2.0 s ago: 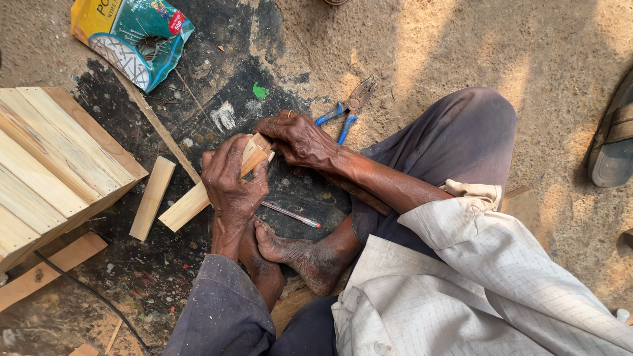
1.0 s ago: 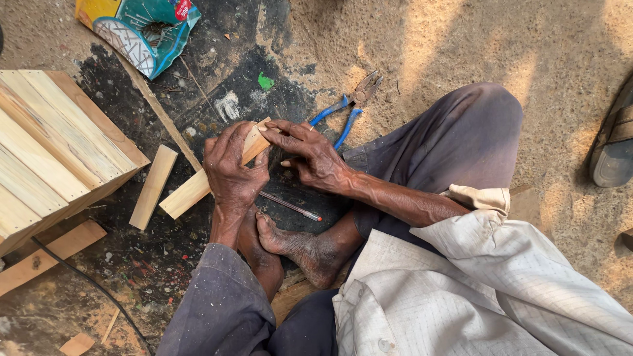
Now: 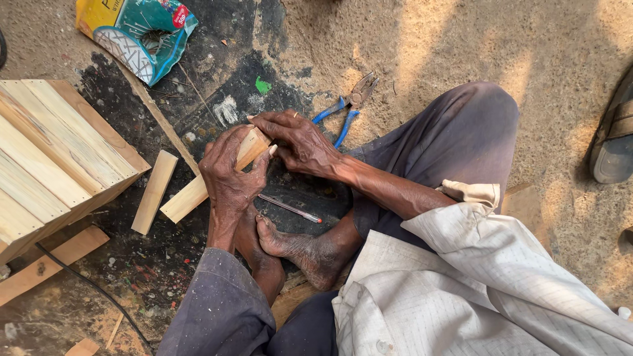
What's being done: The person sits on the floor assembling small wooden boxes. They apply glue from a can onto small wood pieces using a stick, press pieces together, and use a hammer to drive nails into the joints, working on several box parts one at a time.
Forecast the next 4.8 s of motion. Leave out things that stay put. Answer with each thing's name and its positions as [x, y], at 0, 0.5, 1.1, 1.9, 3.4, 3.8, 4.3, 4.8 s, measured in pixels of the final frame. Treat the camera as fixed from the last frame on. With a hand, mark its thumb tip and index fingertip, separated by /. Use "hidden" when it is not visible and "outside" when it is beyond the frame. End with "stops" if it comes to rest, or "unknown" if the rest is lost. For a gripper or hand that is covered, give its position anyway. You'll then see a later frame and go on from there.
U-shaped wooden frame: [214, 178] [213, 178] [214, 178] [224, 167] [221, 166] [218, 167] [223, 163] [222, 163]
hammer with wooden handle: hidden hidden hidden hidden [331, 158] [325, 144] [303, 141] [298, 136]
left hand: [264, 153]/[249, 127] [263, 152]/[248, 129] [265, 148]/[248, 126] [281, 139]/[261, 112] [275, 135]/[259, 113] [270, 139]/[255, 116] [278, 133]/[262, 109] [278, 133]/[259, 110]
right hand: [281, 148]/[251, 121] [267, 142]/[252, 124] [269, 143]/[253, 124] [294, 144]/[274, 117] [337, 177]/[321, 132] [326, 159]/[331, 111] [321, 155]/[308, 131] [319, 152]/[302, 129]

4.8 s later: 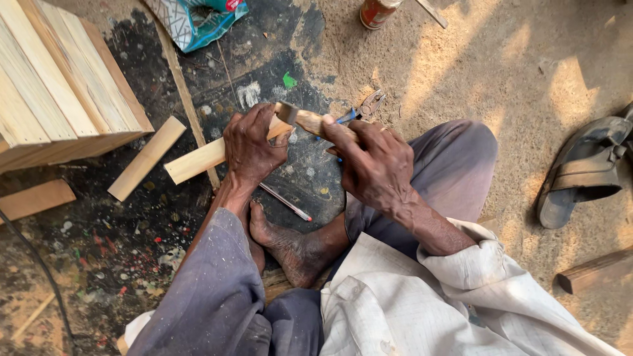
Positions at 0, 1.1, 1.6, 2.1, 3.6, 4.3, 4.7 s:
U-shaped wooden frame: [226, 148] [227, 147] [229, 147] [233, 144] [233, 140] [243, 147] [255, 163]
hammer with wooden handle: [324, 127] [319, 125] [319, 125] [321, 125] [326, 119] [334, 182] [334, 182]
left hand: [286, 134]/[275, 108] [285, 133]/[275, 106] [288, 131]/[281, 109] [287, 129]/[281, 105] [290, 127]/[282, 102] [266, 153]/[254, 125] [268, 166]/[270, 151]
right hand: [332, 151]/[327, 123] [332, 149]/[322, 124] [334, 146]/[320, 120] [336, 138]/[326, 118] [344, 142]/[328, 112] [335, 143]/[338, 122] [312, 129]/[310, 114]

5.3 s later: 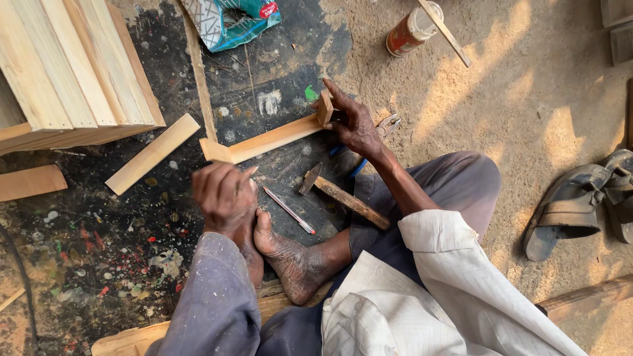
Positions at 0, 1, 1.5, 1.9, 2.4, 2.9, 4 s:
U-shaped wooden frame: [274, 138] [270, 138] [258, 141] [251, 144] [252, 140] [272, 133] [260, 142]
left hand: [253, 166]/[241, 170] [226, 153]/[223, 142] [222, 161]/[214, 145] [220, 163]/[209, 149] [218, 158]/[208, 143] [230, 155]/[222, 141] [222, 161]/[214, 145]
right hand: [327, 126]/[326, 79] [324, 126]/[313, 109] [311, 137]/[307, 107] [306, 132]/[300, 112] [308, 130]/[303, 106] [318, 122]/[316, 110] [321, 137]/[318, 107]

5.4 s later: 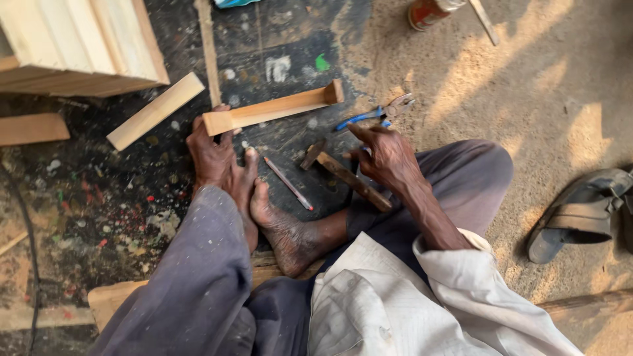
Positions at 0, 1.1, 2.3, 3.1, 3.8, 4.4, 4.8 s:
U-shaped wooden frame: [276, 108] [277, 105] [277, 106] [277, 94] stops
hammer with wooden handle: [345, 176] [345, 176] [345, 176] [345, 176] [319, 162] [325, 177] [323, 174]
flat pale wooden slat: [155, 111] [155, 111] [155, 111] [159, 109] [157, 137] [286, 122] [286, 120]
left hand: [232, 127]/[227, 106] [246, 115]/[239, 100] [247, 124]/[236, 103] [171, 116]/[153, 97] [155, 160]/[139, 135] [270, 137]/[277, 116] [261, 30]/[262, 6]
right hand: [364, 153]/[353, 125] [335, 97]/[339, 79] [331, 97]/[331, 69] [366, 163]/[355, 127] [320, 181]/[307, 134] [325, 191]/[306, 156] [327, 191]/[305, 156]

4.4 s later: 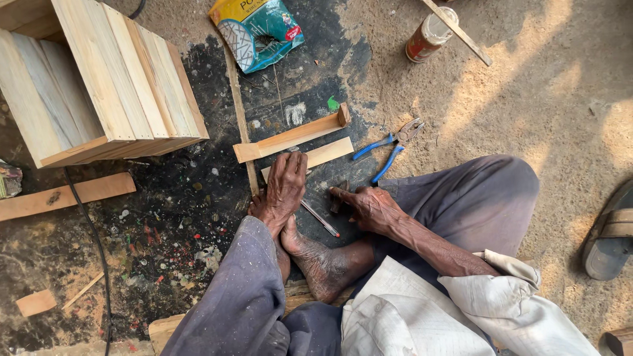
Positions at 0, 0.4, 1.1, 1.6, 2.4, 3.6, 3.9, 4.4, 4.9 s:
hammer with wooden handle: [351, 206] [349, 203] [343, 193] [351, 196] [389, 164] [380, 162] stops
left hand: [298, 174]/[302, 154] [281, 85]/[280, 65] [281, 88]/[281, 69] [314, 153]/[317, 145] [338, 150]/[344, 144] [344, 149]/[343, 135] stops
right hand: [354, 219]/[332, 188] [356, 219]/[331, 188] [347, 208]/[322, 177] [357, 216]/[334, 180] [380, 189]/[391, 151] [384, 188]/[391, 147] [379, 186]/[379, 157] stops

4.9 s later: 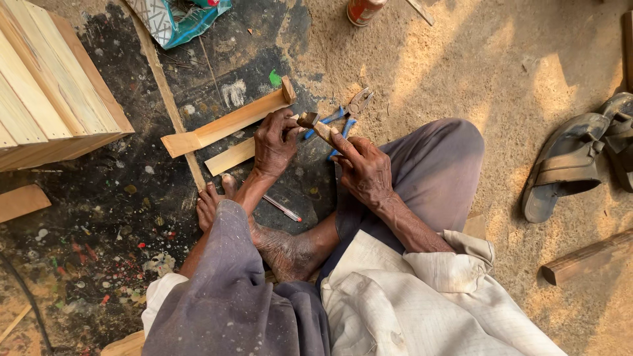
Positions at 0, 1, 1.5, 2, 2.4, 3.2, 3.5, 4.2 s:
hammer with wooden handle: [329, 135] [327, 137] [324, 146] [299, 165] [297, 165] [297, 161] [295, 161] [297, 154]
left hand: [298, 127]/[290, 110] [292, 126]/[289, 109] [280, 126]/[286, 117] [201, 59]/[177, 50] [195, 55]/[183, 54] [196, 60]/[188, 52] [207, 65]/[212, 71] [212, 155]/[208, 154]
right hand: [337, 158]/[333, 132] [337, 159]/[329, 132] [336, 166]/[327, 138] [309, 183]/[298, 155] [308, 184]/[296, 155] [306, 182]/[297, 152] [305, 182]/[296, 150] [309, 169]/[297, 145]

